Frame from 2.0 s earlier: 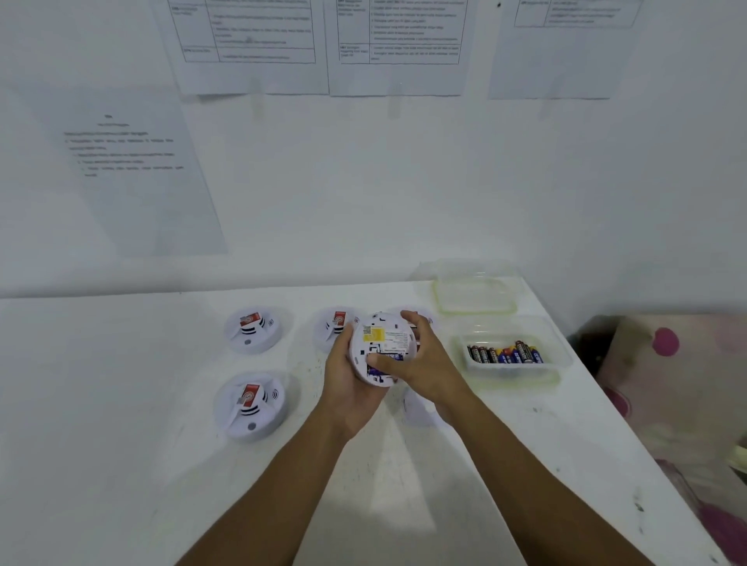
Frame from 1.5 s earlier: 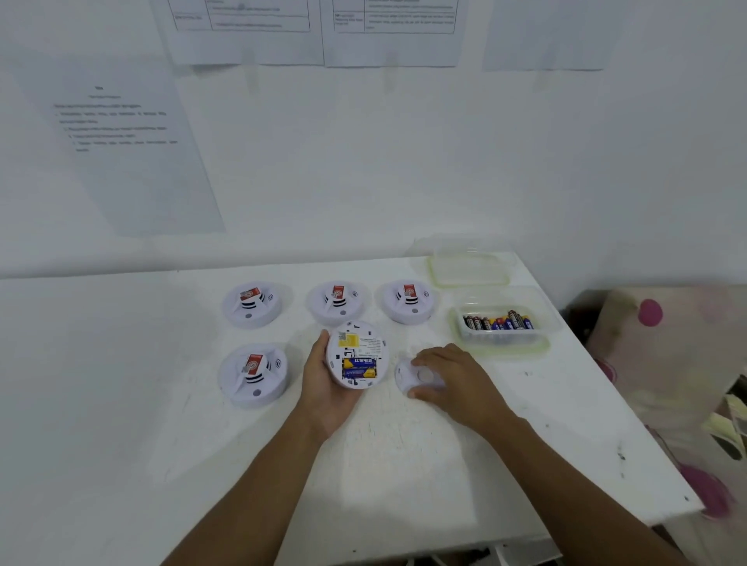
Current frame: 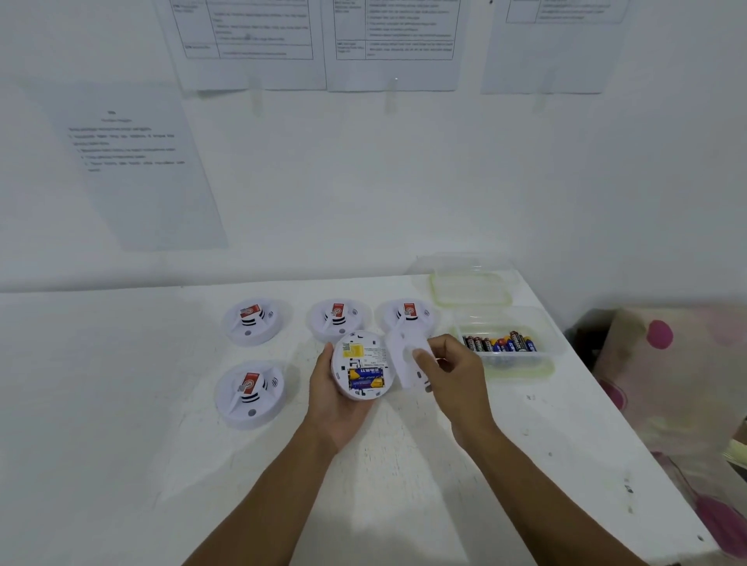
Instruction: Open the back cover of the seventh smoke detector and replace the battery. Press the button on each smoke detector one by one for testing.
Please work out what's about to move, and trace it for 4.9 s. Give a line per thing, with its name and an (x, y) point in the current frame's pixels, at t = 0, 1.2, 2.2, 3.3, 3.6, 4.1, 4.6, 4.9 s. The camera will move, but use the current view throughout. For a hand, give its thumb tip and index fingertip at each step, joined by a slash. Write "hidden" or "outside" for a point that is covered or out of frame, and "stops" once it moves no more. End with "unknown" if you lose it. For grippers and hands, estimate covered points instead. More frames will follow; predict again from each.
white round smoke detector: (363, 365) (366, 360) (361, 362) (389, 370) (397, 368) stops
white smoke detector back cover: (410, 355) (375, 358) (372, 362) hidden hidden hidden hidden hidden
left hand: (336, 348)/(366, 340) (345, 341)/(378, 339) (336, 334)/(371, 332) (382, 395)/(370, 347) (383, 380)/(381, 348) stops
right hand: (415, 349)/(417, 354) (363, 371)/(379, 344) (374, 346)/(372, 364) (396, 394)/(403, 348) (403, 394)/(413, 348) (403, 397)/(414, 353) stops

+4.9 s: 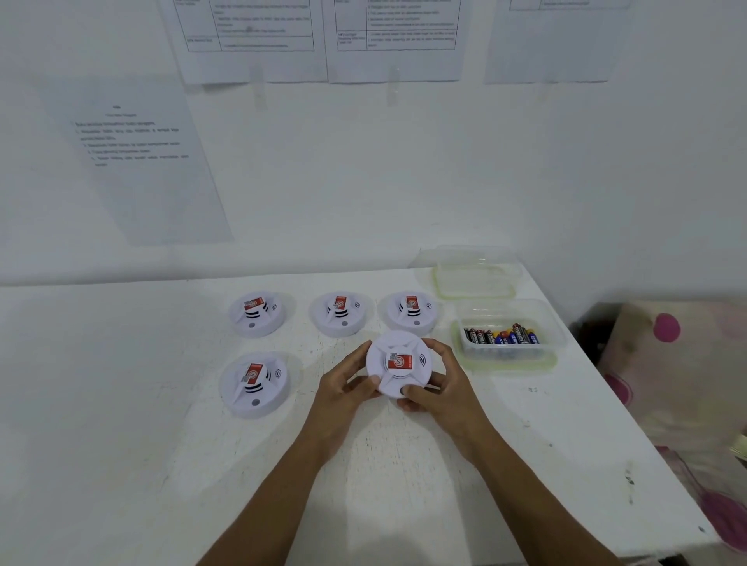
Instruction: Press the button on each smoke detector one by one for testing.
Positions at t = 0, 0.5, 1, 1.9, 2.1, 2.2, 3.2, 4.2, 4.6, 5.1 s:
left hand: (382, 372)/(382, 342) (390, 398)/(379, 343) (395, 398)/(380, 347) (395, 399)/(379, 351) (395, 397)/(381, 350) (395, 397)/(381, 349) (396, 399)/(382, 353) (394, 402)/(376, 357) (381, 402)/(363, 349) (256, 420)/(239, 349)
right hand: (404, 390)/(416, 344) (406, 397)/(417, 343) (407, 394)/(419, 350) (406, 396)/(417, 352) (406, 396)/(418, 352) (406, 397)/(418, 352) (405, 401)/(419, 353) (409, 406)/(415, 355) (403, 406)/(417, 349) (292, 395)/(295, 367)

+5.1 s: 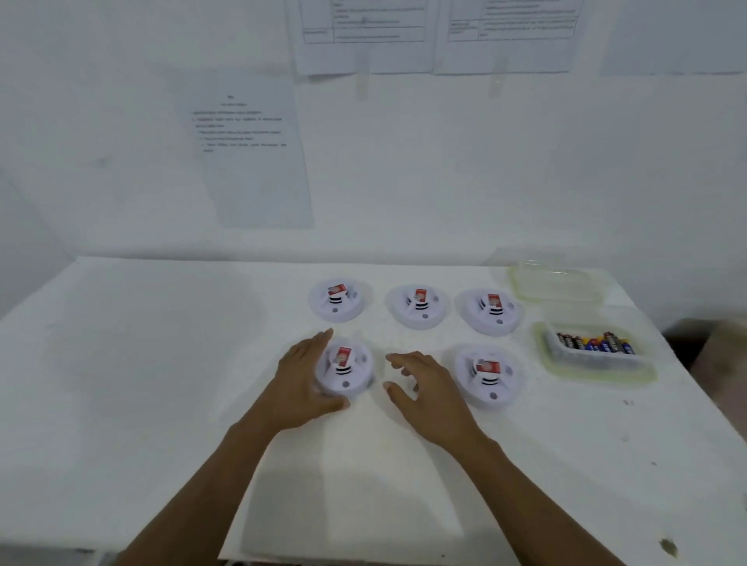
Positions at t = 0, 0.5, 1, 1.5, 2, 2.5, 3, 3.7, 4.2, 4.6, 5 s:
white round smoke detector: (343, 366) (347, 354) (361, 362) (364, 365) (359, 362) (358, 371) stops
left hand: (353, 401)/(329, 332) (349, 388)/(340, 327) (363, 397)/(348, 337) (363, 396)/(348, 339) (356, 399)/(345, 337) (356, 405)/(343, 346) stops
right hand: (386, 382)/(386, 354) (348, 381)/(372, 340) (359, 392)/(376, 345) (360, 393)/(379, 346) (372, 394)/(376, 343) (365, 400)/(376, 351) stops

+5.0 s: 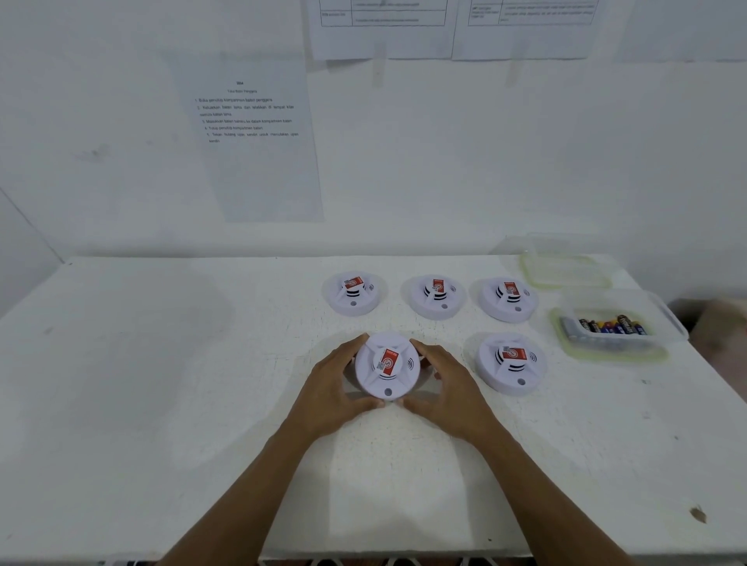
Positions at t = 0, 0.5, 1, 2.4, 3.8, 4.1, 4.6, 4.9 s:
white round smoke detector: (354, 292) (354, 292) (354, 292) (354, 288) (390, 277) (388, 282) (386, 290) (386, 289)
left hand: (386, 400)/(368, 339) (390, 397)/(370, 339) (387, 398)/(367, 340) (362, 310)/(343, 279) (376, 292)/(369, 253) (375, 296)/(367, 257) (380, 323)/(365, 266) (380, 322)/(364, 267)
right hand: (397, 395)/(404, 347) (397, 393)/(404, 345) (398, 394)/(404, 345) (359, 302)/(371, 286) (389, 304)/(408, 258) (387, 313)/(405, 261) (397, 324)/(406, 269) (395, 322)/(405, 268)

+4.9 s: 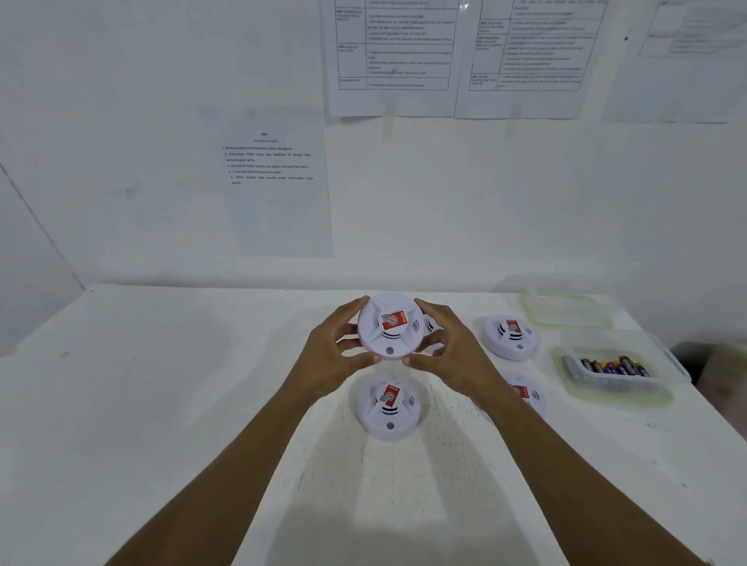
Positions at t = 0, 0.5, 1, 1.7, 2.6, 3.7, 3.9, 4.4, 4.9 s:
white round smoke detector: (391, 324) (390, 321) (386, 317) (379, 313) (374, 327) (359, 327) stops
white round smoke detector: (432, 326) (432, 326) (432, 326) (432, 326) (432, 326) (432, 326) (432, 326) (432, 326) (447, 312)
left hand: (384, 356)/(370, 302) (384, 350)/(370, 298) (379, 346)/(364, 296) (373, 341)/(360, 294) (366, 356)/(357, 307) (345, 348)/(343, 317) (349, 353)/(348, 319) (430, 342)/(418, 313) (433, 343)/(424, 301)
right hand: (399, 357)/(409, 305) (400, 353)/(410, 301) (396, 348)/(407, 297) (390, 342)/(401, 296) (390, 324)/(392, 311) (378, 339)/(372, 319) (376, 338)/(375, 314) (455, 319)/(453, 302) (447, 336)/(459, 302)

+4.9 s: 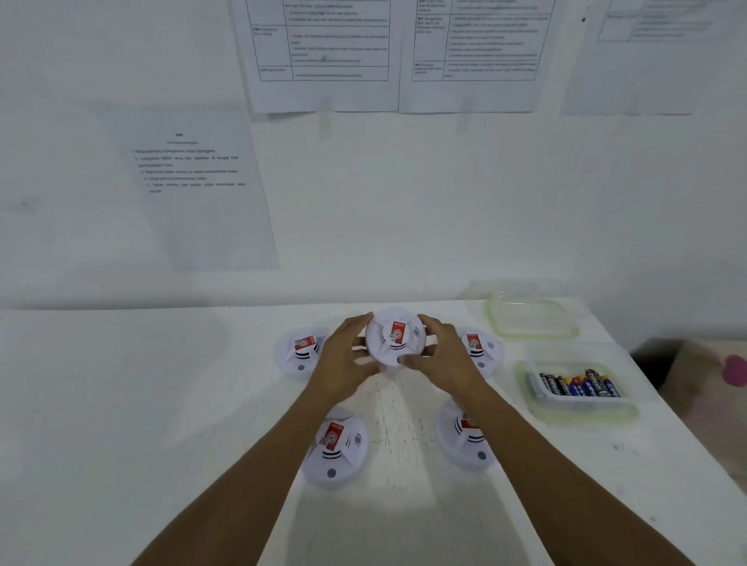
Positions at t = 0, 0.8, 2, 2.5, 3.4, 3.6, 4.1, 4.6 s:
white round smoke detector: (396, 336) (407, 349) (415, 360) (414, 366) stops
left hand: (385, 367)/(374, 320) (392, 370)/(378, 319) (389, 362)/(388, 328) (385, 365)/(386, 334) (387, 367)/(387, 336) (384, 367)/(384, 336) stops
right hand: (399, 359)/(414, 319) (405, 369)/(422, 323) (432, 353)/(429, 331) (437, 359)/(430, 339) stops

